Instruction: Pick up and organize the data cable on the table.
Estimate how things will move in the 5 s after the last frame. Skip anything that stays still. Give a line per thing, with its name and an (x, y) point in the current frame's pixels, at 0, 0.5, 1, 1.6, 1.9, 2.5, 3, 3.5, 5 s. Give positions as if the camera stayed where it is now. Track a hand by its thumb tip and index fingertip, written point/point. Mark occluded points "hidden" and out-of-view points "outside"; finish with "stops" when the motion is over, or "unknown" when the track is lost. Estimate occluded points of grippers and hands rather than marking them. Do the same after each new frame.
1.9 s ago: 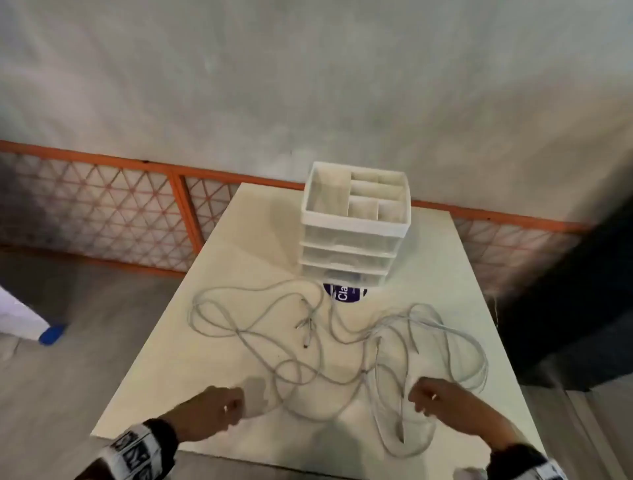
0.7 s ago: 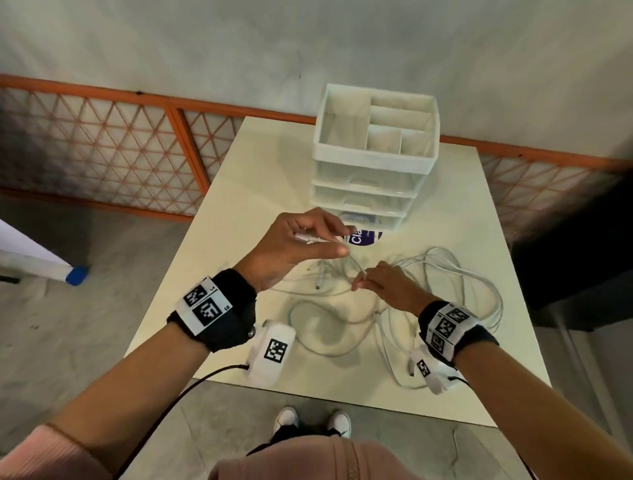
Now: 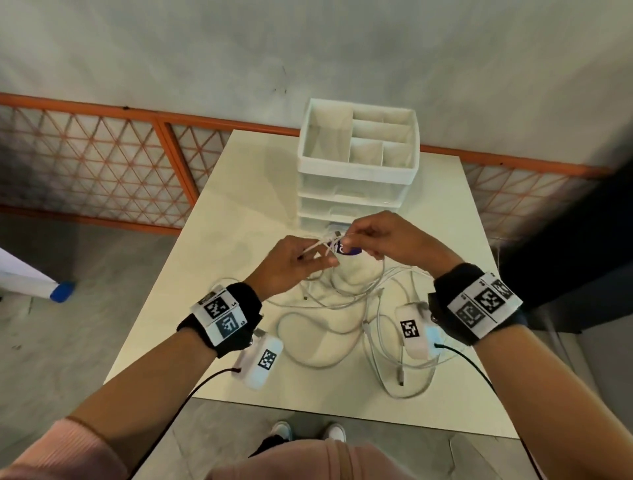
bunch of white data cables: (341, 282) (325, 280) (324, 271) (329, 261) (331, 267) (329, 275) (329, 279) (336, 279) (326, 258)
left hand: (337, 260)/(327, 265) (258, 237)/(247, 228) (283, 199)/(286, 223) (246, 223)/(242, 240) (258, 220)/(267, 219) (292, 242)/(294, 260) (305, 238)/(308, 250) (318, 217)/(331, 228) (272, 182)/(272, 198)
right hand: (341, 238)/(345, 250) (380, 250)/(376, 263) (350, 248)/(360, 252) (406, 170)/(398, 185) (368, 206)/(359, 215) (369, 233)/(369, 238) (380, 245)/(381, 247) (330, 241)/(333, 243) (393, 261)/(386, 262)

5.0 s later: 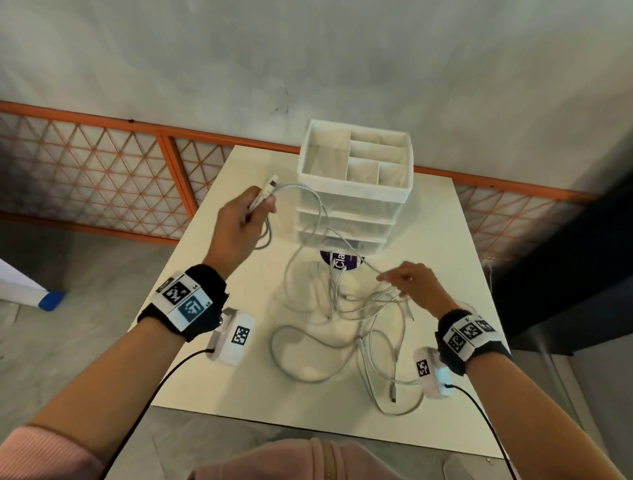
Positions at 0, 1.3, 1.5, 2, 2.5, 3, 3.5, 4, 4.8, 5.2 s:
bunch of white data cables: (321, 272) (327, 284) (327, 282) (322, 262) (313, 275) (296, 279) (299, 296) (327, 291) (334, 295) (319, 285)
left hand: (272, 197)/(272, 212) (291, 219)/(284, 226) (302, 235)/(288, 229) (260, 200)/(262, 225) (221, 227)/(222, 229) (261, 230)/(264, 241) (283, 261)/(275, 265) (324, 230)/(322, 249) (336, 251)/(334, 255) (214, 205)/(220, 216)
right hand: (387, 277)/(380, 277) (319, 257)/(331, 281) (316, 266)/(332, 288) (340, 236)/(354, 255) (346, 249)/(351, 263) (321, 234)/(326, 248) (341, 296)/(345, 297) (313, 276)/(317, 269) (337, 236)/(339, 250) (397, 263)/(400, 281)

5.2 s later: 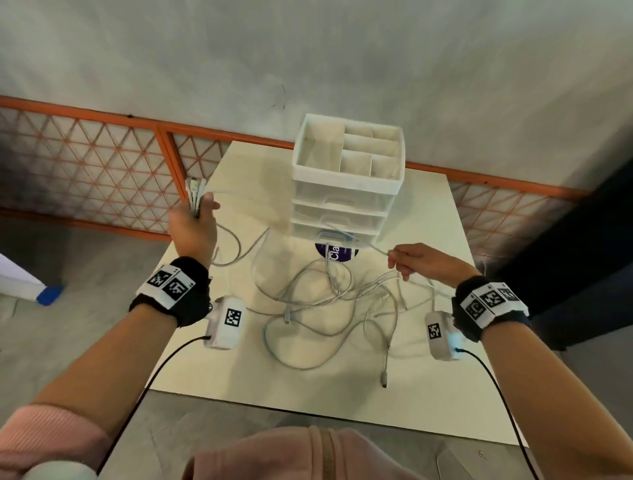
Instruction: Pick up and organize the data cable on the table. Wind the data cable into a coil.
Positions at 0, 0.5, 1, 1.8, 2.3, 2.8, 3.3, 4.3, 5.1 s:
bunch of white data cables: (312, 272) (315, 284) (290, 281) (323, 294) (329, 286) (316, 287) (307, 279) (306, 271) (289, 260)
left hand: (210, 193)/(216, 204) (314, 228)/(312, 242) (266, 238)/(251, 246) (327, 281)/(315, 286) (328, 254)/(324, 272) (302, 220)/(311, 236) (301, 216)/(289, 221) (294, 217)/(286, 217) (231, 176)/(237, 190)
right hand: (387, 251)/(390, 269) (317, 230)/(314, 237) (359, 276)/(359, 274) (363, 311)/(369, 312) (350, 254)/(358, 261) (315, 268)/(323, 272) (346, 257)/(349, 274) (341, 233)/(346, 243) (377, 264)/(369, 275)

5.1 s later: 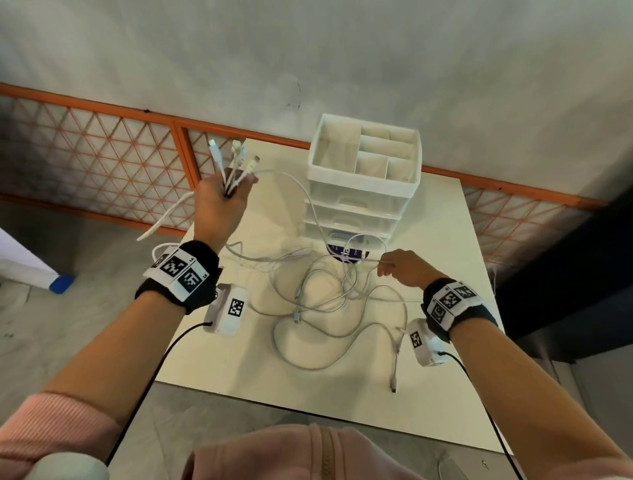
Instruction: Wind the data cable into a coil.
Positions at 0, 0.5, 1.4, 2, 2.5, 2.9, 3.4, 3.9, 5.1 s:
bunch of white data cables: (302, 259) (286, 265) (296, 247) (319, 251) (302, 211) (292, 240) (310, 254) (324, 267) (311, 205)
left hand: (249, 174)/(254, 187) (292, 172)/(292, 204) (257, 128)/(261, 164) (294, 197)/(291, 210) (227, 164)/(231, 178) (241, 181)/(223, 190) (284, 194)/(295, 203) (312, 216)/(315, 245) (248, 140)/(246, 172)
right hand: (389, 267)/(381, 278) (287, 276)/(281, 209) (320, 264)/(323, 265) (314, 221)/(324, 235) (325, 206)/(329, 222) (331, 209)/(333, 220) (306, 215)/(311, 230) (312, 224)/(320, 239) (358, 269)/(354, 254)

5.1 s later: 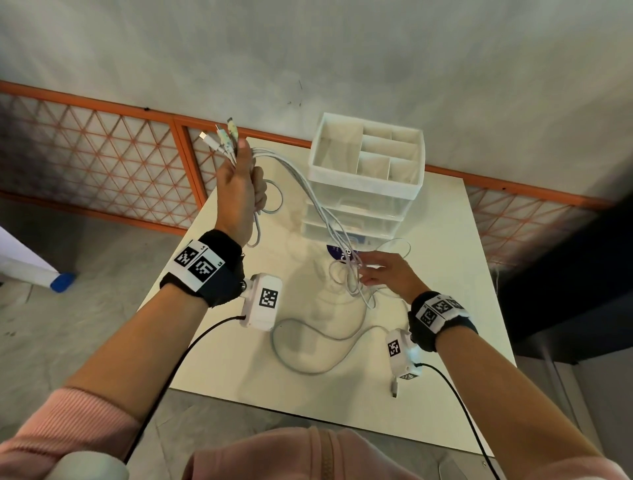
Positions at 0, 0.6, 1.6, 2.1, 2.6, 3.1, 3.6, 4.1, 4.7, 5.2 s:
bunch of white data cables: (312, 208) (311, 205) (294, 211) (300, 231) (291, 223) (287, 222) (292, 225) (284, 218) (283, 215) (280, 208)
left hand: (246, 142)/(245, 175) (245, 129)/(244, 166) (223, 173)/(231, 193) (285, 208)/(293, 226) (285, 182)/(262, 190) (280, 173)/(253, 178) (284, 181)/(258, 189) (275, 174)/(251, 179) (268, 165)/(243, 170) (264, 164)/(239, 169)
right hand: (359, 272)/(355, 257) (376, 301)/(385, 299) (327, 231)/(328, 246) (312, 226)/(311, 242) (314, 274)/(310, 260) (292, 244)/(304, 240) (302, 244)/(302, 237) (303, 241)/(313, 248) (328, 262)/(325, 249) (318, 271)/(314, 271)

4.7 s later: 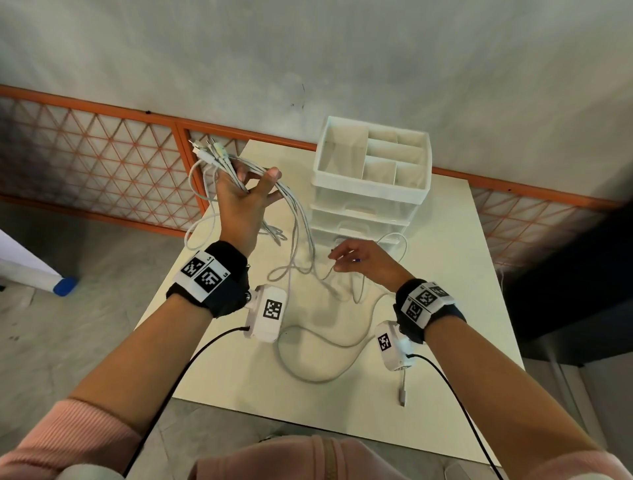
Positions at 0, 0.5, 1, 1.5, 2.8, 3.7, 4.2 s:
bunch of white data cables: (289, 223) (286, 216) (282, 212) (256, 244) (311, 290) (308, 262) (288, 270)
left hand: (274, 173)/(248, 179) (270, 172)/(245, 178) (276, 171)/(252, 173) (267, 225)/(254, 224) (325, 241)/(327, 261) (324, 211)/(328, 237) (256, 217)/(250, 226)
right hand: (334, 269)/(331, 255) (324, 279)/(321, 278) (338, 279)/(329, 253) (399, 333)/(387, 340) (318, 269)/(325, 270) (324, 217)/(330, 237) (375, 322)/(381, 334)

